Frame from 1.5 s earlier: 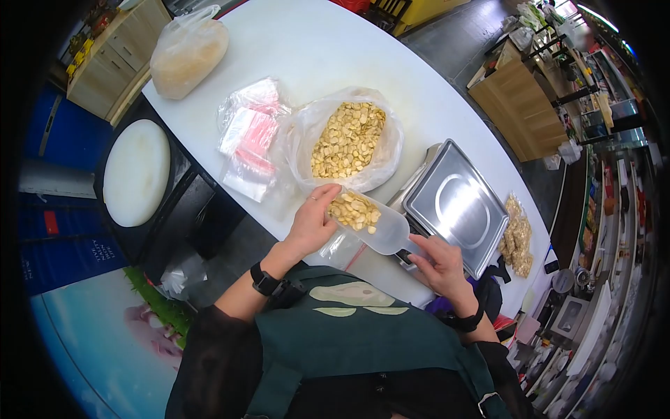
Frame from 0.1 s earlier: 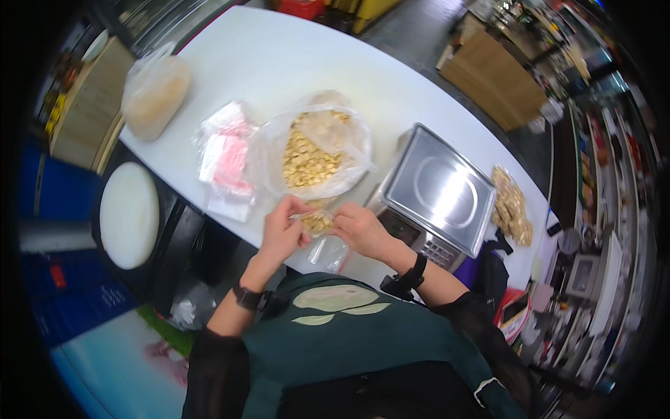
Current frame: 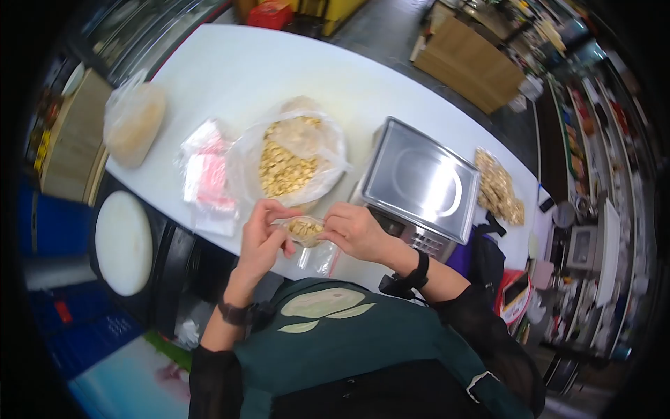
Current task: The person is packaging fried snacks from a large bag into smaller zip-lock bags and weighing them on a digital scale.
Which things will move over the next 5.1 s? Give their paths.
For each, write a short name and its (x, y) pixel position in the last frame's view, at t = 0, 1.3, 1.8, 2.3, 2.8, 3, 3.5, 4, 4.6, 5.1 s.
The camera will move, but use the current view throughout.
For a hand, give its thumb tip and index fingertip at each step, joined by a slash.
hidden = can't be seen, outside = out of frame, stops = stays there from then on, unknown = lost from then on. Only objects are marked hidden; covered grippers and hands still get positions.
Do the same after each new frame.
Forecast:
translucent plastic scoop: (303, 139) (303, 139) (303, 139) (309, 160) (289, 164) (292, 166) (293, 168) (379, 207) (414, 238) (466, 226)
small zip-lock bag of snacks: (304, 229) (421, 183) (421, 183) (421, 183) (421, 183) (421, 183) (421, 183) (421, 183) (426, 183) (432, 180)
left hand: (285, 231)/(287, 211) (310, 272)/(311, 254) (305, 261)/(306, 245) (265, 261)/(265, 247) (269, 255)/(270, 241) (275, 254)/(277, 240) unknown
right hand: (326, 236)/(334, 229) (472, 220)/(476, 218) (331, 193)/(333, 179) (333, 180)/(334, 162) (299, 184)/(306, 167) (304, 188)/(312, 167) (312, 199)/(323, 175) (392, 246)/(406, 221) (419, 275)/(435, 257) (474, 259)/(489, 242)

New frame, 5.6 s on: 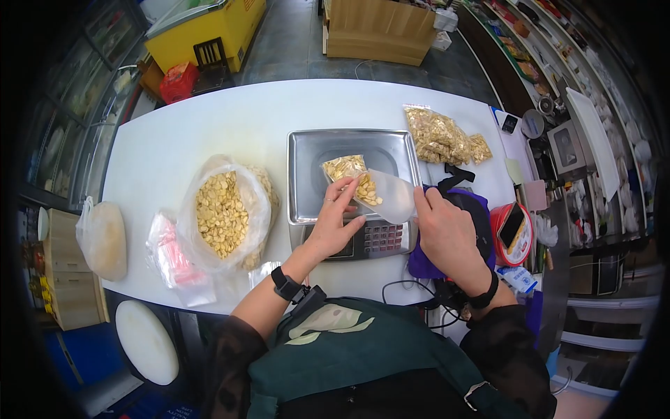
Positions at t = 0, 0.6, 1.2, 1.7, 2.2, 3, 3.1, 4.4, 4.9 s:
translucent plastic scoop: (388, 196) (385, 183) (404, 143) (355, 114) (353, 114) (394, 146) (396, 148) (219, 203) (219, 203)
left hand: (362, 218)/(360, 178) (355, 204)/(350, 165) (350, 199)/(345, 163) (339, 199)/(336, 165) (343, 199)/(341, 163) (305, 256)/(307, 234) (287, 268)/(287, 247) (257, 307)/(251, 289) (310, 268)/(310, 246)
right hand: (428, 222)/(424, 194) (431, 209)/(423, 176) (414, 179)/(416, 166) (367, 155)/(370, 151) (372, 153)/(374, 150) (404, 179)/(405, 175) (408, 181)/(409, 175) (327, 203)/(324, 188) (378, 172)/(383, 181)

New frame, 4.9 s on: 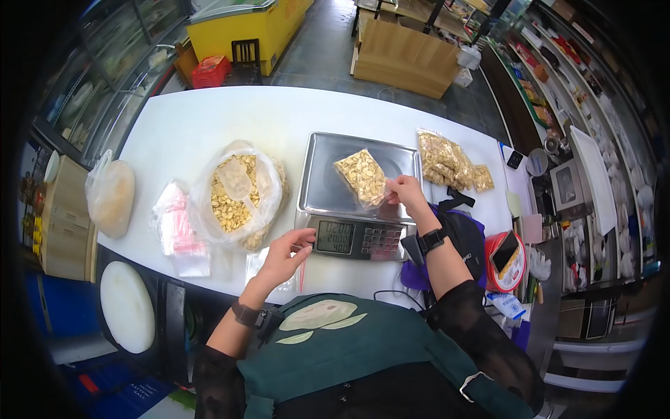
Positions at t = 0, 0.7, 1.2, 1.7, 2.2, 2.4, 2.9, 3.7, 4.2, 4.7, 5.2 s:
small zip-lock bag of snacks: (363, 177) (322, 247) (316, 269) (313, 270) (312, 270) (313, 269) (314, 272) (315, 271) (314, 273) (315, 268) (313, 265)
left hand: (310, 249)/(314, 230) (303, 251)/(306, 246) (302, 264)/(304, 264) (302, 266)/(304, 268) (298, 259)/(299, 262) (300, 256)/(301, 260) (299, 258)/(300, 263) (301, 254)/(301, 259) (305, 258)/(305, 263) (301, 255)/(303, 259) (300, 253)/(302, 260)
right hand: (385, 179)/(389, 188) (349, 234)/(346, 245) (327, 272)/(326, 260) (325, 271)/(328, 268) (321, 265)/(325, 266) (312, 262)/(317, 259) (311, 271)/(315, 270) (305, 258)/(309, 260) (309, 263)/(313, 263) (320, 267)/(325, 267) (317, 278)/(323, 268)

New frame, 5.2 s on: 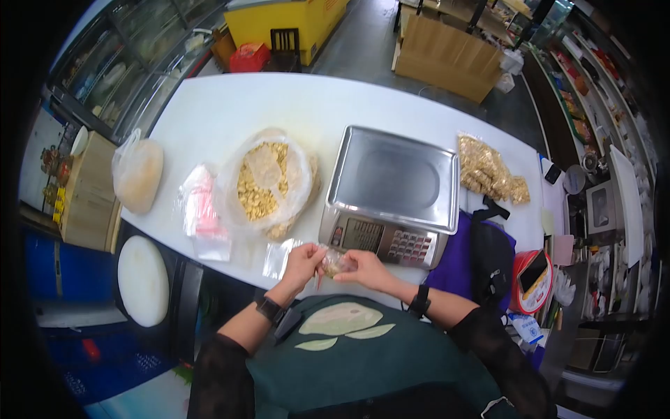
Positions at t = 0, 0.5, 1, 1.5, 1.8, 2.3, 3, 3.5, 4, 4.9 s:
small zip-lock bag of snacks: (336, 264) (338, 266) (339, 266) (341, 266) (341, 266) (337, 268) (327, 265) (376, 224) (511, 172) (501, 173)
left hand: (324, 250)/(324, 257) (324, 249)/(324, 257) (324, 249)/(324, 256) (324, 250)/(326, 256) (322, 250)/(324, 256) (327, 250)/(327, 258) (314, 251)/(314, 257) (319, 227)/(332, 222) (309, 255)/(317, 252) (306, 258)/(314, 254)
right hand: (339, 277)/(345, 267) (346, 274)/(351, 273) (343, 265)/(346, 269) (354, 270)/(357, 273) (357, 270)/(363, 274) (333, 260)/(339, 259) (361, 280)/(362, 262) (399, 228)/(396, 207) (513, 172)/(517, 168) (482, 145)/(504, 142)

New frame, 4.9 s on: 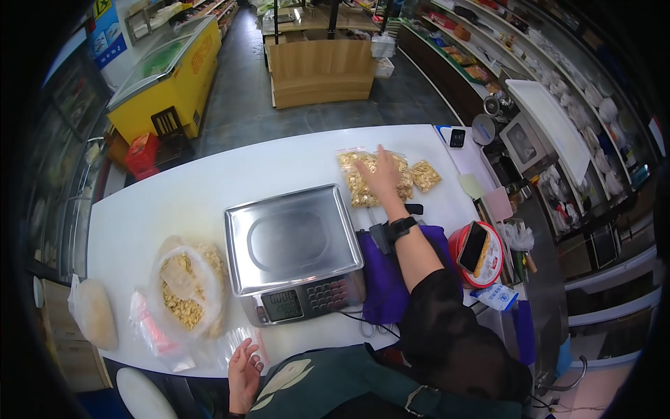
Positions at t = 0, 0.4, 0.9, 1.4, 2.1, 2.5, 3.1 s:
left hand: (241, 349)/(247, 341) (231, 378)/(234, 368) (219, 403)/(222, 395) (208, 398)/(209, 391) (263, 358)/(250, 349) (262, 349)/(254, 347) (260, 350)/(256, 350)
right hand: (354, 165)/(379, 146) (233, 274)/(234, 237) (211, 330)/(201, 309) (228, 342)/(218, 333) (258, 354)/(251, 352) (256, 347)/(252, 345) (257, 348)/(254, 345)

